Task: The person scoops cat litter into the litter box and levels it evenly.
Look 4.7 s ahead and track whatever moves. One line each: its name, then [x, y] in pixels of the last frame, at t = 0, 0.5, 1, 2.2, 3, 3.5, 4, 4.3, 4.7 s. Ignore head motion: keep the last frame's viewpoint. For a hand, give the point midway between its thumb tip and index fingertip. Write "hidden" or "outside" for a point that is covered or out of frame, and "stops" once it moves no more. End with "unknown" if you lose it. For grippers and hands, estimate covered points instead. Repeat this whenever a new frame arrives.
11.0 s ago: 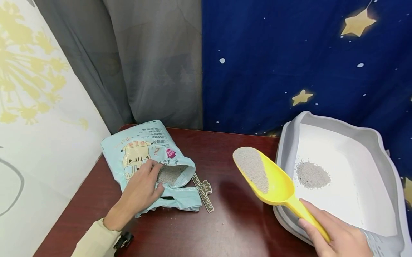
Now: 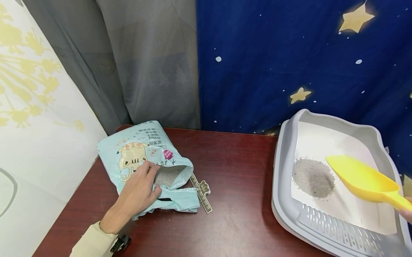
yellow plastic scoop: hidden hidden [333, 164] [265, 170] [241, 177] [241, 181] stops

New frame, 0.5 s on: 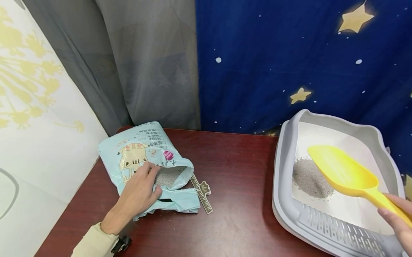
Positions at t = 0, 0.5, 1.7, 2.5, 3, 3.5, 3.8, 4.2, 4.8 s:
yellow plastic scoop: hidden [333, 164] [265, 170] [241, 177] [241, 181] stops

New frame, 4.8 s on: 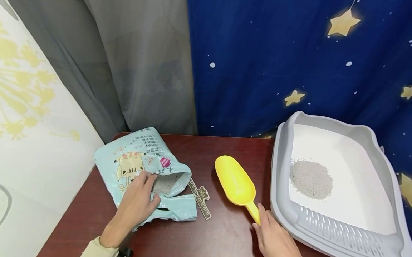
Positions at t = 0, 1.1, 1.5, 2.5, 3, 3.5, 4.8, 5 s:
right hand: [253, 216] [255, 223] [254, 222] [241, 213] [213, 193] [187, 174] [179, 169] [178, 169]

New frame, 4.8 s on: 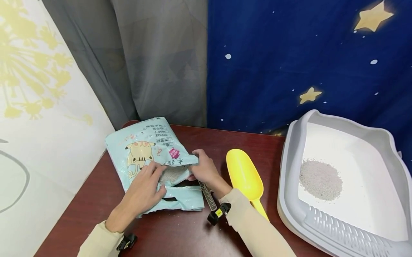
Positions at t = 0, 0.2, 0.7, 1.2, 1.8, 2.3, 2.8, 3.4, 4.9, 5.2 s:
left hand: [160, 176] [160, 176] [160, 176] [160, 175] [160, 173] [160, 173] [160, 174] [157, 181] [154, 184] [154, 184]
right hand: [187, 161] [186, 161] [176, 176] [171, 177] [172, 179] [170, 181] [167, 176] [165, 174] [195, 160] [190, 164]

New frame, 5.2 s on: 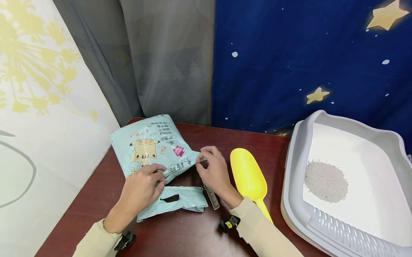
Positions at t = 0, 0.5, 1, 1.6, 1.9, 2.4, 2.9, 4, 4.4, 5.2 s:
left hand: [157, 182] [161, 183] [159, 183] [159, 183] [160, 184] [159, 184] [158, 181] [158, 174] stops
right hand: [194, 163] [189, 156] [193, 158] [176, 162] [170, 168] [181, 171] [190, 161] [189, 156] [187, 159] [188, 163]

